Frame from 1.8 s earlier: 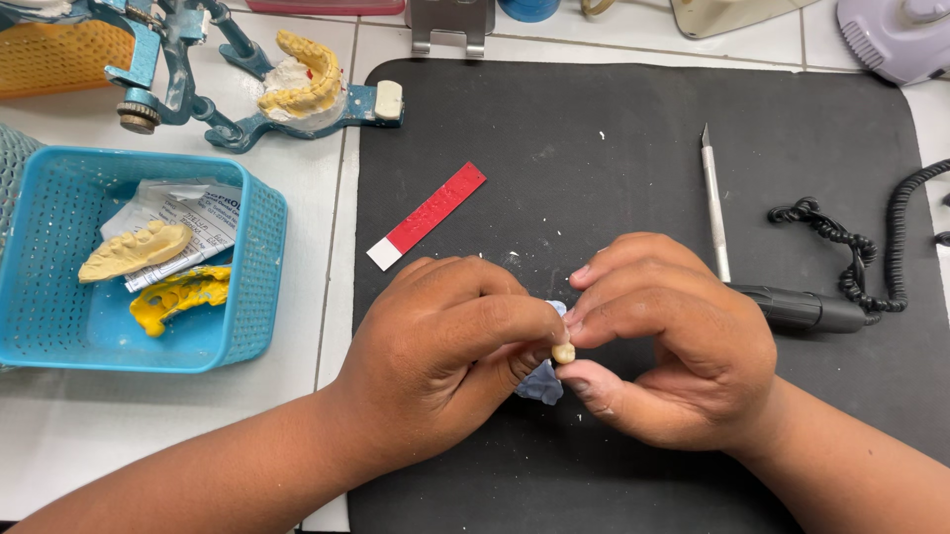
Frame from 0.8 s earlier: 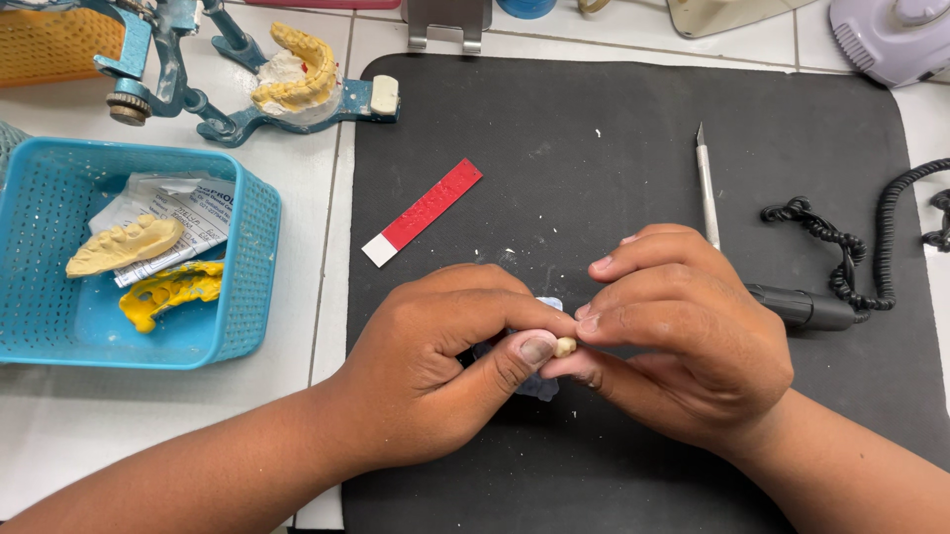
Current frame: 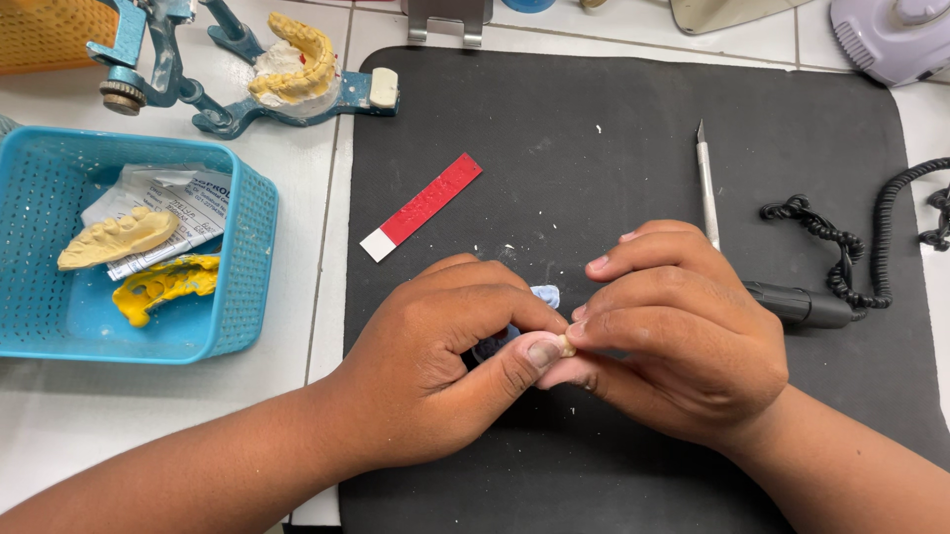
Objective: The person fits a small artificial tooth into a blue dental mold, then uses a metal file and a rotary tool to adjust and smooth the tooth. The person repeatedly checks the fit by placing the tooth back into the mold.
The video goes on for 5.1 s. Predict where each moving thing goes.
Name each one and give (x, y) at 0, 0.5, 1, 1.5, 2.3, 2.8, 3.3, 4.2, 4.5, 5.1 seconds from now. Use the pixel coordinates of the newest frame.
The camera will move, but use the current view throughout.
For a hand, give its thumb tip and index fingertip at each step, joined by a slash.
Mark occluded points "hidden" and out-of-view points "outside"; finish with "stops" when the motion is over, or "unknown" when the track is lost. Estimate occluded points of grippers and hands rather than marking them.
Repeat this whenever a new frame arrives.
small ivory artificial tooth: (566, 346) (563, 339) (571, 328) (569, 340) (558, 346) (571, 385) hidden hidden (572, 371) (565, 353)
blue dental mold: (520, 337) (520, 337) (538, 358) (541, 381) (535, 384) (556, 360) (549, 378) (549, 379) (546, 413) (543, 406)
left hand: (554, 351)/(562, 345) (555, 342)/(559, 340) (560, 434)/(549, 315) (551, 417)/(550, 330) (537, 414)/(543, 335) (544, 365)/(551, 347) (565, 362)/(552, 379) (563, 362)/(555, 375) (562, 455)/(551, 357) (573, 480)/(549, 378)
right hand: (539, 380)/(578, 335) (559, 355)/(580, 328) (576, 349)/(588, 320) (571, 361)/(583, 332) (566, 367)/(570, 338) (583, 401)/(590, 349) (592, 425)/(599, 377) (594, 423)/(599, 374) (587, 402)/(589, 352) (604, 358)/(585, 343)

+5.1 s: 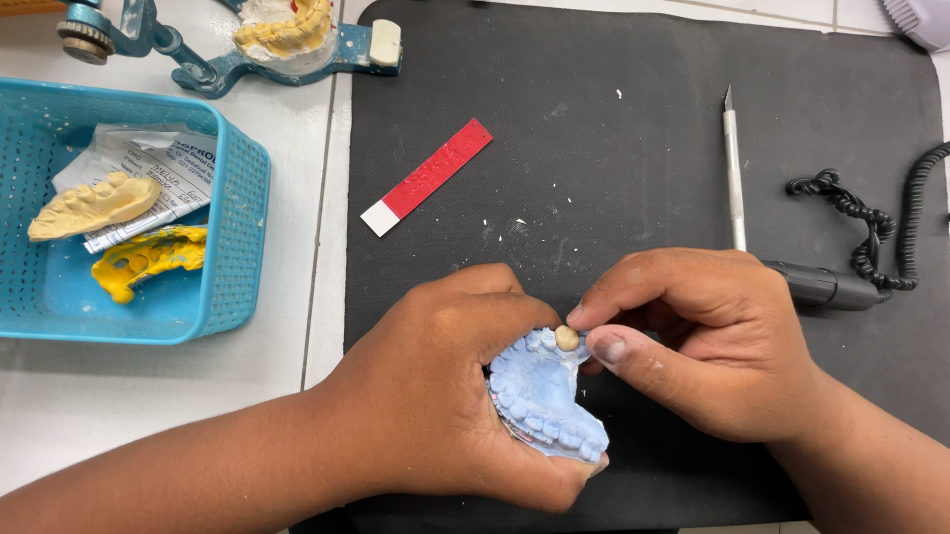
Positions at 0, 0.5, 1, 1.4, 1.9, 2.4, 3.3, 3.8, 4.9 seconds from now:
small ivory artificial tooth: (567, 338) (564, 339) (566, 338) (641, 306) (639, 379) (593, 373) (575, 354) (571, 332) (586, 380)
blue dental mold: (543, 395) (545, 395) (544, 393) (562, 384) (570, 376) (563, 369) (544, 366) (535, 367) (568, 356)
left hand: (574, 472)/(549, 363) (576, 471)/(533, 382) (562, 458)/(524, 370) (566, 393)/(581, 340) (556, 355)/(582, 338) (557, 341)/(571, 317) (558, 378)/(554, 314) (545, 422)/(534, 329) (561, 342)/(551, 341)
right hand: (608, 343)/(588, 327) (588, 343)/(579, 331) (585, 357)/(578, 330) (654, 315)/(636, 293) (635, 390)/(641, 352) (584, 368)/(603, 353) (597, 350)/(582, 343) (580, 357)/(585, 326) (600, 391)/(606, 334)

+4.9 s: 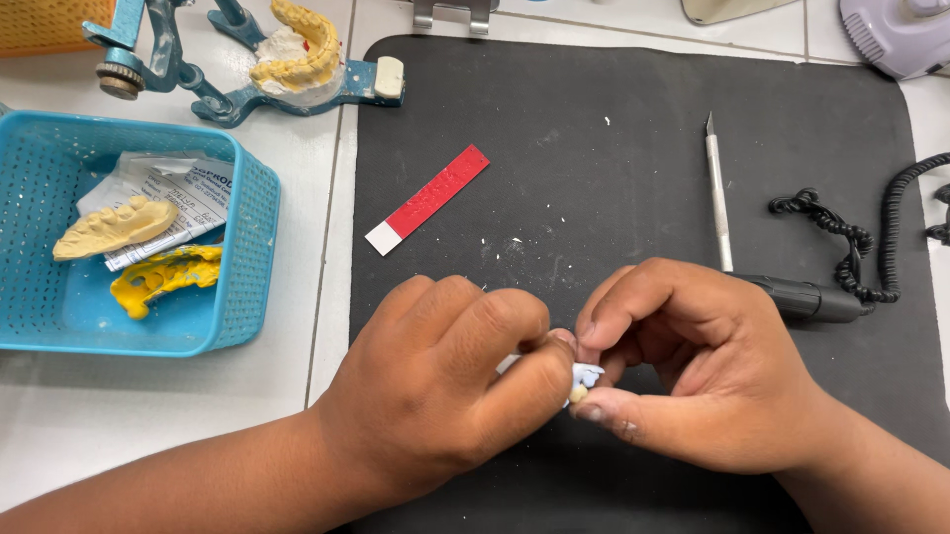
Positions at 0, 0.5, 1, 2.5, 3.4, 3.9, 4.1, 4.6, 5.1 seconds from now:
small ivory artificial tooth: (577, 393) (588, 410) (563, 337) (542, 322) stops
blue dental mold: (561, 371) (569, 390) (538, 375) (514, 376) stops
red and blue articulating paper strip: (427, 199) (427, 199) (427, 199) (427, 199) (432, 205) (433, 192) (436, 188) (499, 191) (534, 435)
left hand: (556, 358)/(546, 357) (566, 380)/(535, 395) (549, 418)/(547, 325) (408, 206)/(400, 188) (416, 242)/(374, 206) (406, 205)/(369, 178) (388, 187)/(362, 170) (427, 167)/(419, 160) (463, 328)/(447, 340)
right hand: (595, 407)/(599, 350) (596, 428)/(599, 368) (572, 350)/(569, 323) (563, 303)/(557, 262) (549, 290)/(546, 251) (540, 274)/(536, 235) (538, 271)/(534, 236) (536, 272)/(536, 240) (530, 278)/(538, 253)

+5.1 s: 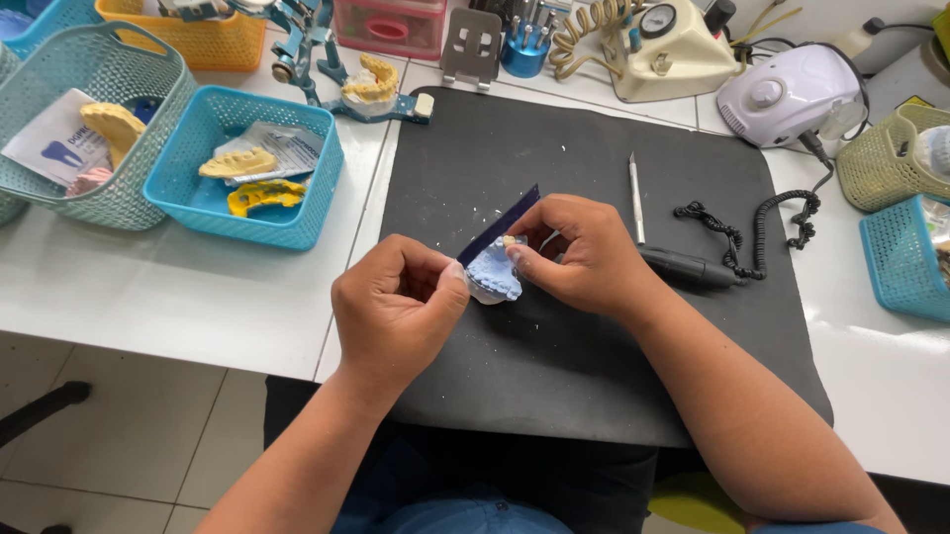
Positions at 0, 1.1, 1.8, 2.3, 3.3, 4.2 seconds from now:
red and blue articulating paper strip: (497, 227) (496, 253) (496, 251) (494, 250) (487, 229) (494, 242)
left hand: (459, 264)/(447, 272) (486, 284)/(462, 306) (499, 290)/(472, 311) (499, 284)/(470, 303) (492, 265)/(460, 284) (494, 291)/(473, 309)
right hand: (508, 253)/(515, 238) (522, 247)/(516, 225) (521, 247)/(510, 226) (507, 224)/(505, 223) (498, 208)/(503, 191) (505, 229)/(524, 205)

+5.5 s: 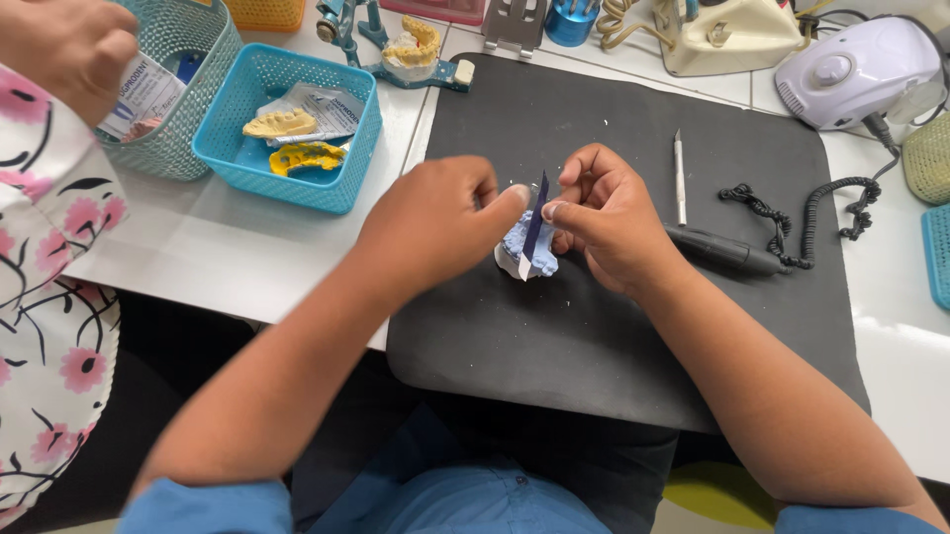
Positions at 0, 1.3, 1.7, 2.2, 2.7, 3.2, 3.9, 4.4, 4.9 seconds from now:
small ivory artificial tooth: hidden (551, 218) (555, 220) (612, 191) (591, 235) (582, 221) (624, 149) (594, 190) (590, 187)
blue dental mold: (527, 248) (527, 248) (527, 248) (538, 223) (545, 229) stops
red and blue articulating paper strip: (533, 227) (453, 182) (458, 169) (466, 145) stops
black corded rotary tool: (717, 249) (717, 249) (717, 249) (717, 249) (717, 249) (717, 249) (685, 243) (685, 178) (655, 220)
left hand: (517, 197)/(481, 218) (459, 149)/(437, 148) (527, 274)/(539, 191) (541, 275)/(548, 200) (573, 249)/(590, 217) (577, 236)/(583, 209) (620, 163)/(619, 148) (582, 204)/(587, 182) (581, 201)/(594, 180)
right hand: (550, 206)/(567, 180) (556, 214)/(556, 202) (555, 231)/(557, 211) (630, 197)/(611, 191) (607, 231)/(589, 232) (595, 212)/(576, 220) (682, 272)/(692, 235) (681, 203)/(674, 186) (634, 187)/(618, 170)

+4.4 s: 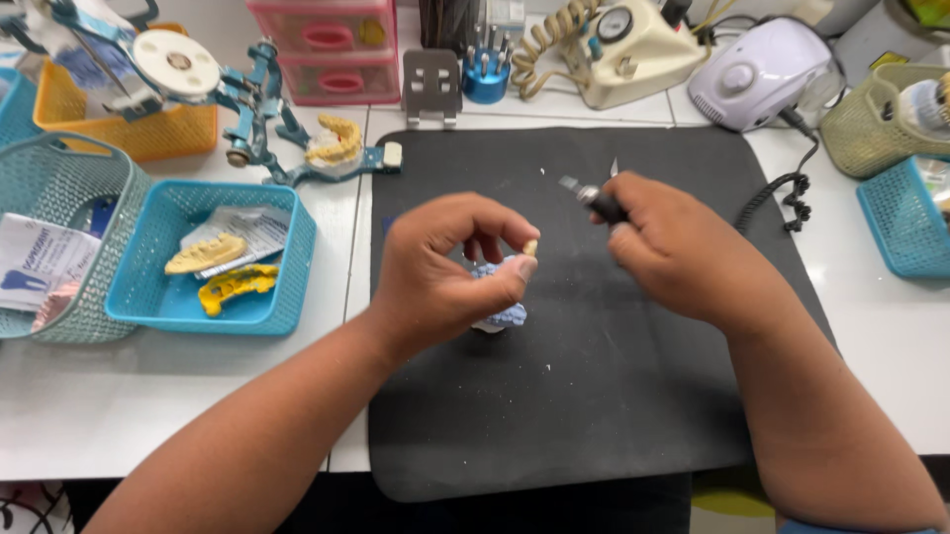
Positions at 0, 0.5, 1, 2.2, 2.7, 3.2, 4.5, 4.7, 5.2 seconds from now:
small ivory artificial tooth: (530, 248) (526, 244) (537, 266) (499, 258) (505, 258) (495, 259) stops
red and blue articulating paper strip: (389, 228) (389, 228) (389, 228) (389, 228) (389, 228) (389, 228) (396, 264) stops
black corded rotary tool: (616, 212) (594, 267) hidden (651, 285) (662, 289) (653, 284) (580, 256) stops
left hand: (521, 265)/(520, 244) (520, 260)/(528, 238) (527, 281)/(544, 256) (498, 270)/(484, 251) (505, 273)/(488, 259) (457, 219)/(439, 209) (399, 278)/(385, 209) (401, 276)/(390, 228) (401, 273)/(398, 210)
right hand: (620, 233)/(610, 217) (569, 233)/(551, 218) (559, 265)/(543, 261) (506, 276)/(503, 250) (521, 267)/(515, 252) (515, 269)/(510, 252) (530, 256)/(528, 241) stops

